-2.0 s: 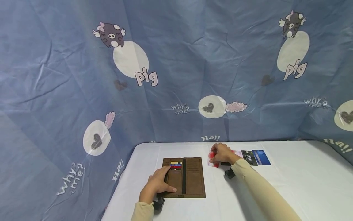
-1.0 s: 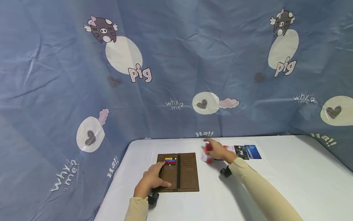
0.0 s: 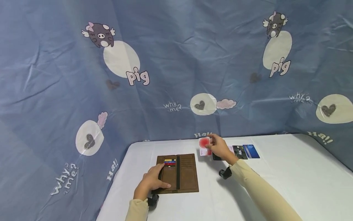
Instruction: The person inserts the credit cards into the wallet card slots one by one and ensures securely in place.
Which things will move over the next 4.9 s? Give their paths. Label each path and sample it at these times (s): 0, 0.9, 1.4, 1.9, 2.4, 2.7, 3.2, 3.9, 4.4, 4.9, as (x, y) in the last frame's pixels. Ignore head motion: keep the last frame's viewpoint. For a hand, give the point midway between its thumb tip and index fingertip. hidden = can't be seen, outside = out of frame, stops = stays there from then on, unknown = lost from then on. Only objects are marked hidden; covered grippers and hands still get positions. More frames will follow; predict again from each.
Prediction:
white card with red circle: (205, 146) (198, 154) (192, 158) (188, 158) (186, 160) (187, 159) (187, 161) (187, 164) stops
right hand: (203, 141) (195, 149) (190, 153) (185, 153) (184, 156) (185, 157) (185, 160) (185, 164) (185, 165) (185, 167)

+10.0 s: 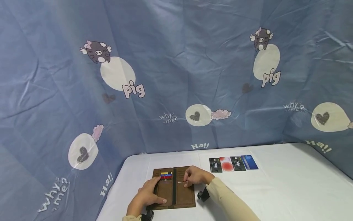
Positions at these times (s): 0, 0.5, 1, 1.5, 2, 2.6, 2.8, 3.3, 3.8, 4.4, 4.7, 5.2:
right hand: (182, 184) (182, 184) (181, 178) (189, 170) (197, 164) (202, 161) (204, 160) (207, 163) (208, 166) stops

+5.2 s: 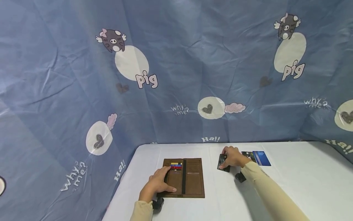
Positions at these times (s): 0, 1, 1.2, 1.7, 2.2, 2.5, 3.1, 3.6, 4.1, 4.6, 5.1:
black VIP card: (224, 163) (218, 158) (217, 156) (213, 155) (207, 156) (204, 156) (197, 159) (194, 161) stops
right hand: (218, 162) (211, 156) (212, 152) (210, 151) (203, 151) (201, 152) (193, 155) (191, 157) stops

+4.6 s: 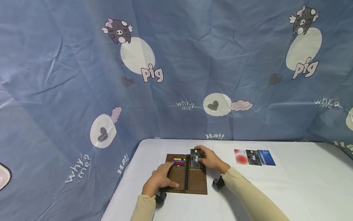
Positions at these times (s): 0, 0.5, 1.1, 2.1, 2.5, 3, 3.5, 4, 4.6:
right hand: (193, 154) (193, 154) (193, 153) (193, 153) (192, 154) (194, 158) (195, 162) (195, 162) (191, 168)

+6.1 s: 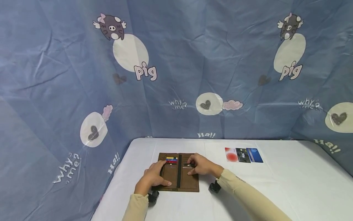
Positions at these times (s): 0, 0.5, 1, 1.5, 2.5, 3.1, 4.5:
right hand: (185, 170) (185, 169) (192, 162) (206, 158) (226, 152) (225, 153) (225, 155)

